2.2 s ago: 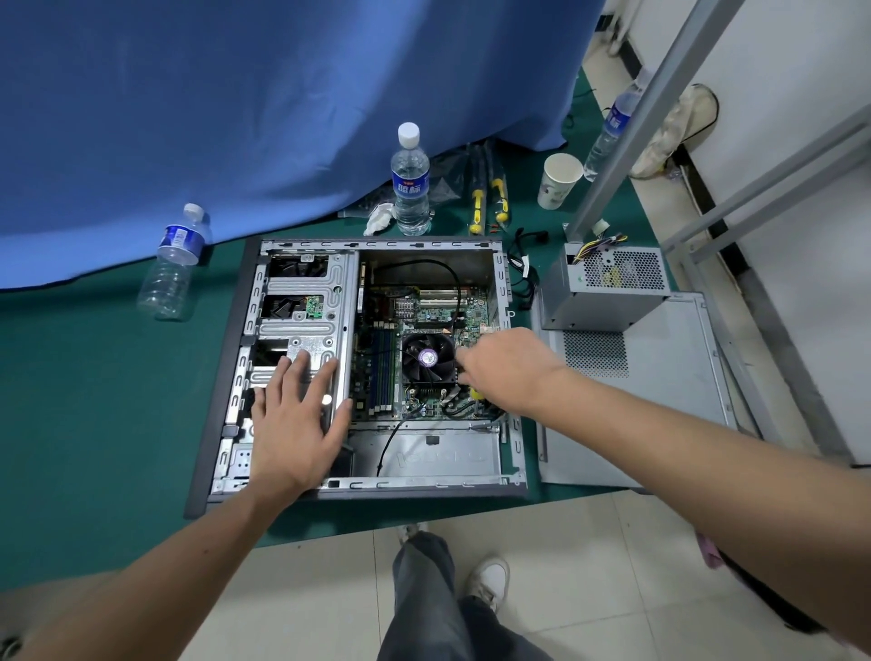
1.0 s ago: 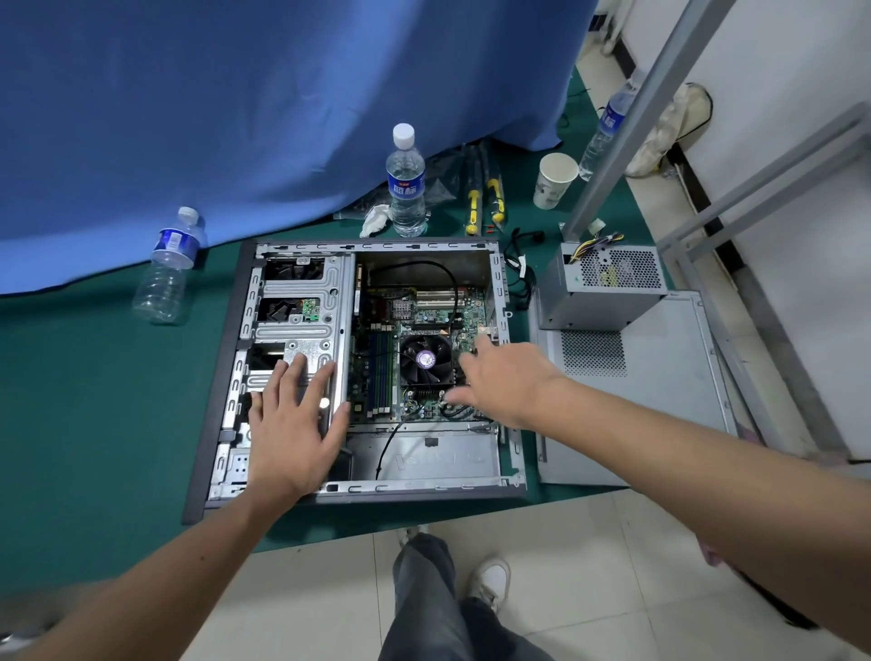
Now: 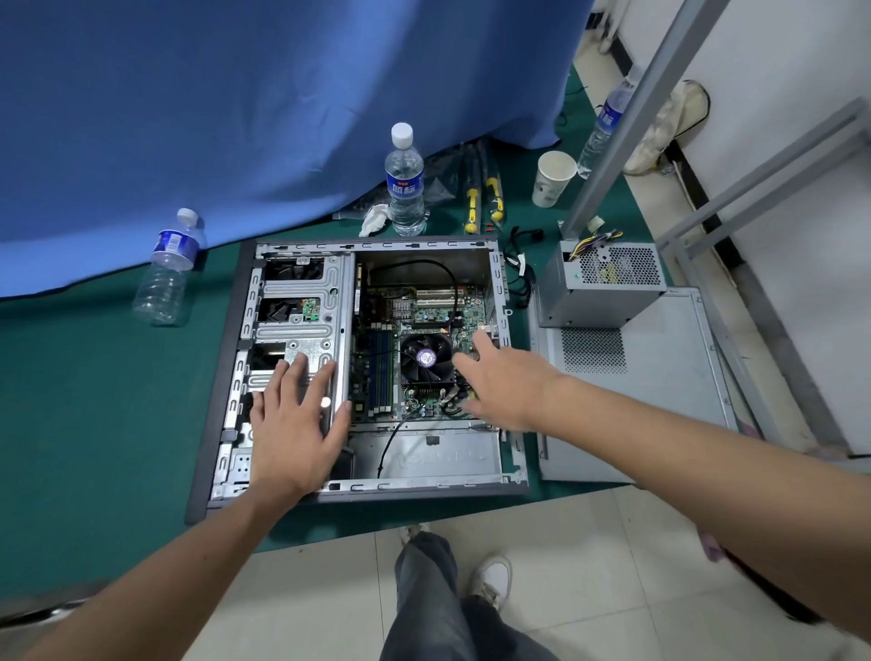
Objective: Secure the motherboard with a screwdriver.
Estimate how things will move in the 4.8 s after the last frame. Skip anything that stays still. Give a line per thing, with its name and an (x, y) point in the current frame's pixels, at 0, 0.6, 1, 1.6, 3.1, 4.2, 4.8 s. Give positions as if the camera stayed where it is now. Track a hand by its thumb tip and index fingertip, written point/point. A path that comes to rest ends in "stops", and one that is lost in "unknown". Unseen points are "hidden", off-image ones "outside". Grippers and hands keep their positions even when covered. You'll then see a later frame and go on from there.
yellow and green screwdriver: hidden (459, 377) (475, 397) hidden hidden (573, 384) (535, 375)
left hand: (343, 401)/(328, 363) (342, 400)/(328, 363) (341, 400)/(327, 363) (343, 401)/(328, 363) (342, 401)/(328, 364) (354, 393)/(328, 338) (356, 392)/(329, 341)
right hand: (469, 389)/(463, 363) (498, 389)/(456, 382) (484, 390)/(462, 363) (492, 391)/(477, 369) (464, 374)/(476, 372) (553, 417)/(558, 414) (521, 396)/(526, 405)

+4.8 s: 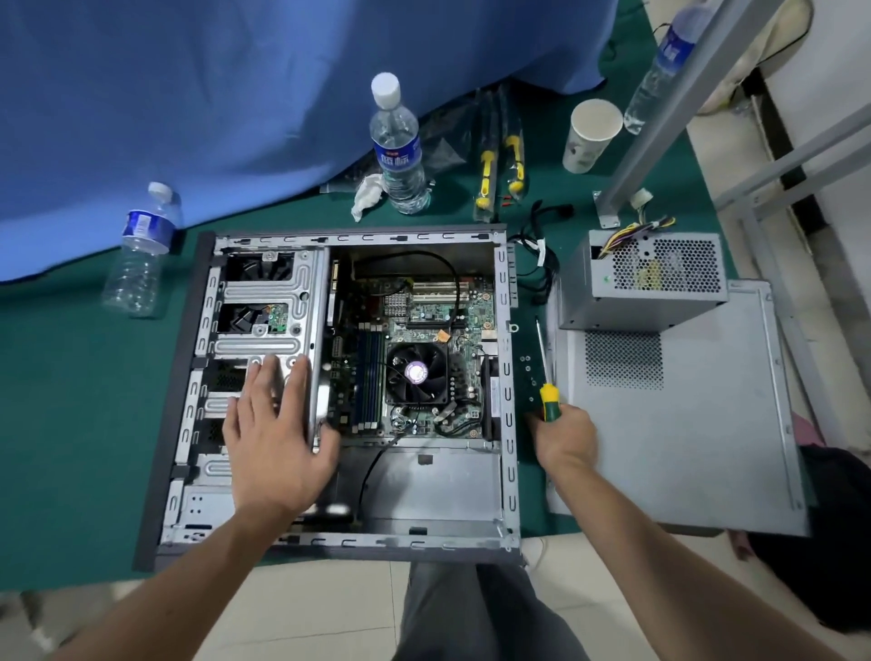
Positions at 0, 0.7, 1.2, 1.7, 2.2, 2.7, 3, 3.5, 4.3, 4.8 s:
yellow and green screwdriver: (548, 390) (585, 394) (547, 405) (502, 415) (505, 412) (495, 412) (472, 414) (438, 428) (482, 461) (482, 455)
left hand: (325, 423)/(296, 359) (328, 423)/(299, 361) (383, 472)/(384, 450) (386, 472)/(413, 433) (352, 467)/(347, 438) (348, 461)/(346, 450) (383, 465)/(395, 450) (402, 474)/(414, 462) (356, 430)/(357, 417) (355, 426)/(356, 420)
right hand: (530, 414)/(534, 426) (556, 425)/(561, 432) (507, 428)/(509, 440) (471, 436)/(470, 450) (471, 434)/(474, 448) (468, 435)/(468, 450) (431, 450)/(443, 451) (402, 461)/(410, 467) (493, 476)/(523, 502) (493, 472)/(519, 490)

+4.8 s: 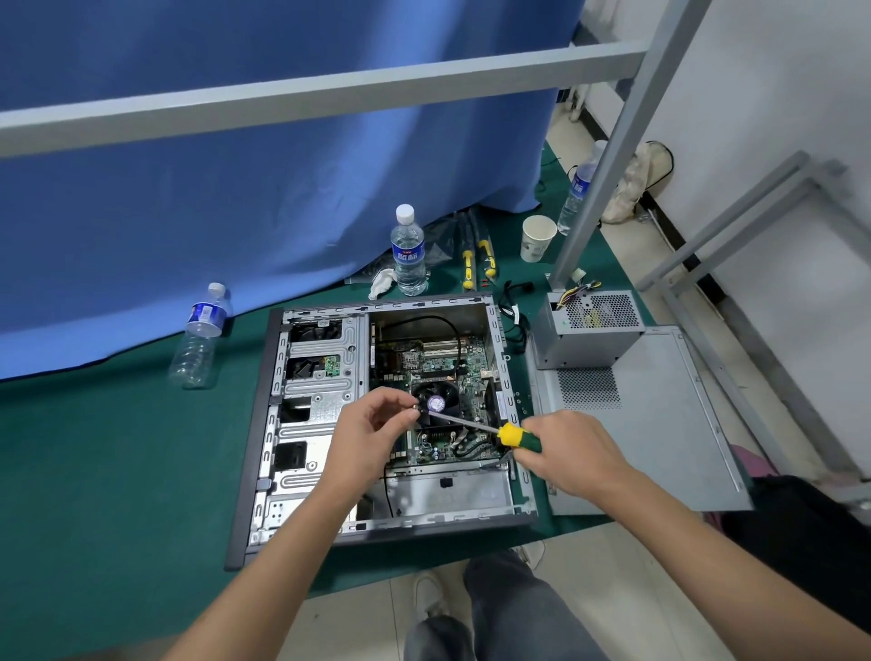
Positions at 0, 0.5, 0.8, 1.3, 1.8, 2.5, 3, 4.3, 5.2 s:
yellow and green screwdriver: (501, 432) (498, 430) (482, 420) (473, 412) (451, 433) (429, 442) (419, 437) (406, 431) hidden
small metal screw: (421, 409) (419, 423) (416, 427) hidden hidden hidden hidden hidden hidden
left hand: (415, 413)/(418, 406) (417, 425)/(422, 424) (409, 425)/(414, 425) (418, 460)/(426, 456) (406, 470)/(414, 471) (410, 476)/(415, 467) (411, 477)/(414, 465) (345, 426)/(348, 395) (349, 425)/(349, 394)
right hand: (510, 443)/(530, 452) (514, 432)/(531, 435) (512, 431)/(491, 412) (481, 406)/(481, 394) (455, 436)/(457, 425) (430, 443)/(430, 432) (422, 440)/(417, 430) (424, 428)/(409, 420) (398, 431)/(379, 422)

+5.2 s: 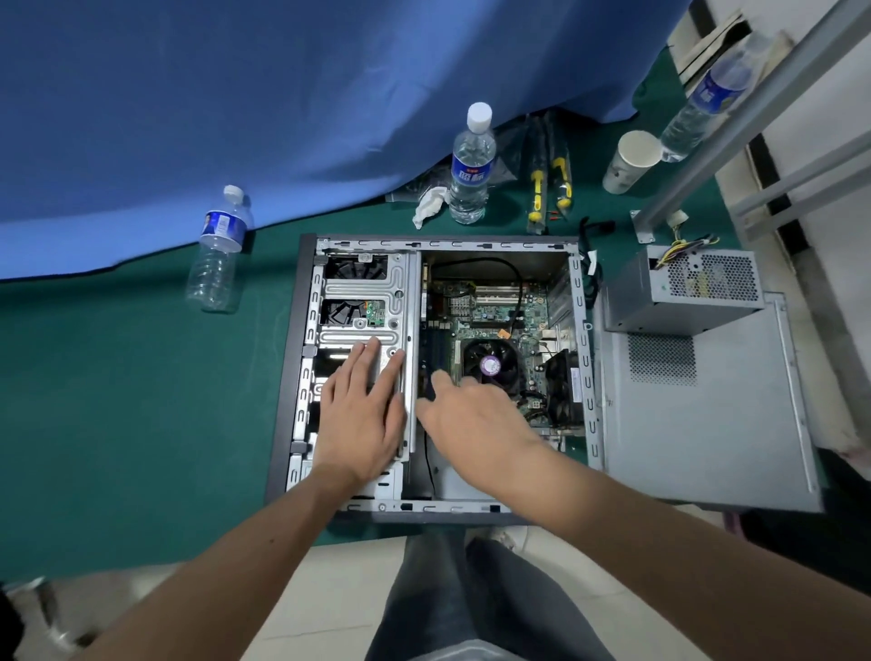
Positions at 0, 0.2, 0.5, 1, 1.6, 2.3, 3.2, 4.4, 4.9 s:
yellow and green screwdriver: hidden hidden hidden hidden hidden (443, 399) (464, 411) hidden (462, 406)
right hand: (458, 412)/(434, 396) (438, 387)/(442, 381) (453, 402)/(435, 387) (448, 394)/(447, 387) (443, 397)/(443, 371) (460, 408)/(435, 392) (476, 404)/(475, 400) (468, 398)/(460, 378) (467, 404)/(455, 383)

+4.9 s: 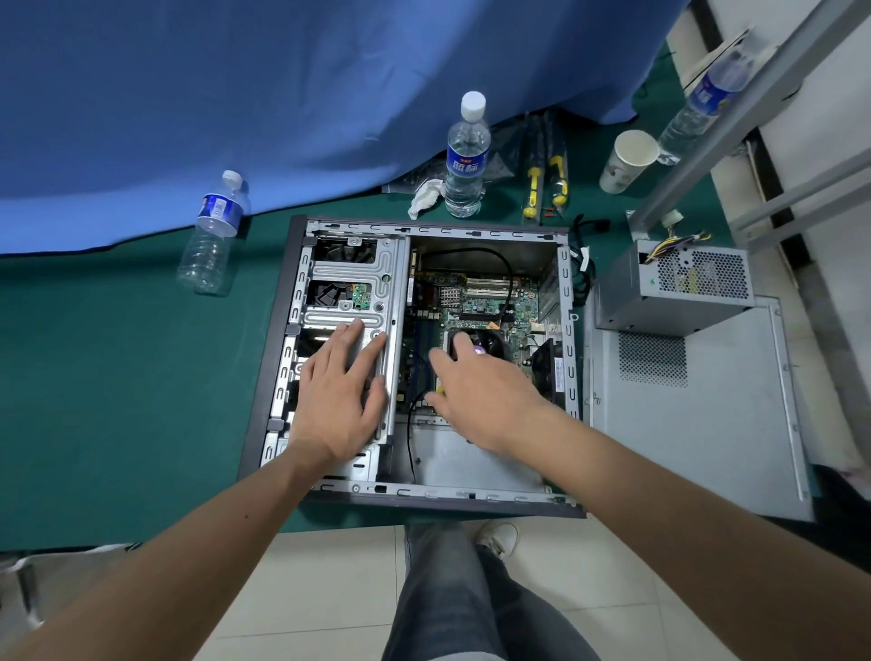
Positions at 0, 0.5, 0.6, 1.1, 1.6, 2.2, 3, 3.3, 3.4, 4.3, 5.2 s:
yellow and green screwdriver: (441, 388) (445, 394) (442, 399) (438, 400) (447, 401) (441, 397) (433, 402) (419, 392) (415, 390) (632, 341) (588, 368)
left hand: (377, 374)/(378, 335) (377, 374)/(378, 335) (377, 374)/(378, 335) (378, 375)/(378, 336) (376, 374)/(378, 336) (377, 375)/(378, 334) (375, 374)/(377, 333) (375, 375)/(377, 334) (375, 375)/(377, 333) (410, 321)/(394, 282) (415, 320)/(393, 267)
right hand: (446, 386)/(435, 366) (444, 391)/(439, 364) (476, 392)/(445, 381) (459, 394)/(426, 375) (468, 397)/(445, 379) (459, 401)/(447, 385) (445, 398)/(443, 389) (408, 388)/(423, 380) (406, 380)/(433, 372) (619, 397)/(606, 377) (580, 391)/(581, 403)

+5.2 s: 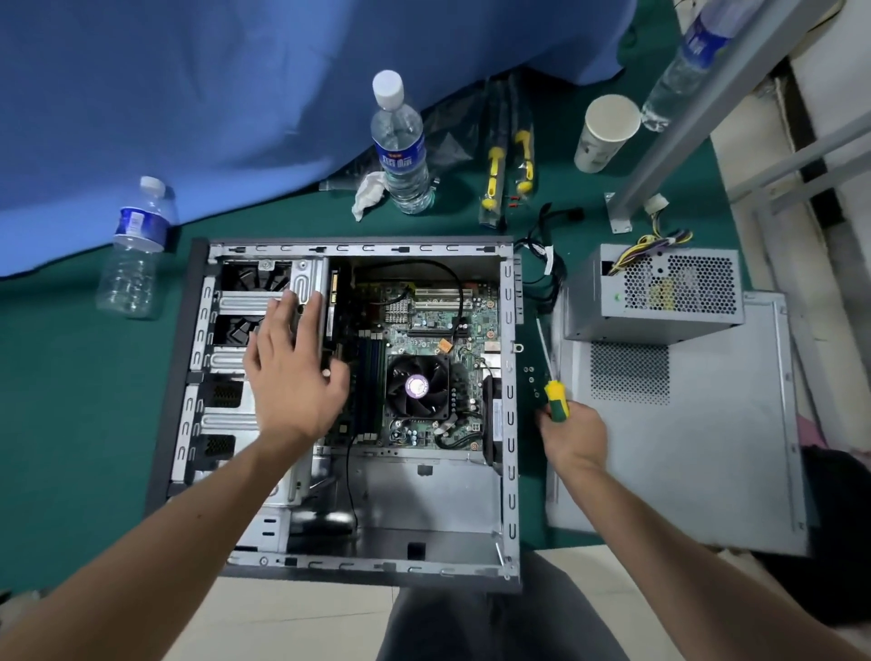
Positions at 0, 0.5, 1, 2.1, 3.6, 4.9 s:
yellow and green screwdriver: (554, 387) (556, 385) (565, 386) (561, 386) (383, 416) (414, 436)
left hand: (337, 357)/(310, 295) (336, 356)/(312, 297) (337, 355)/(311, 295) (337, 355)/(311, 298) (344, 469)/(344, 470) (273, 403)/(265, 401)
right hand: (544, 412)/(544, 427) (542, 406)/(546, 418) (550, 405)/(551, 412) (547, 403)/(545, 419) (345, 461)/(354, 462) (421, 455)/(452, 477)

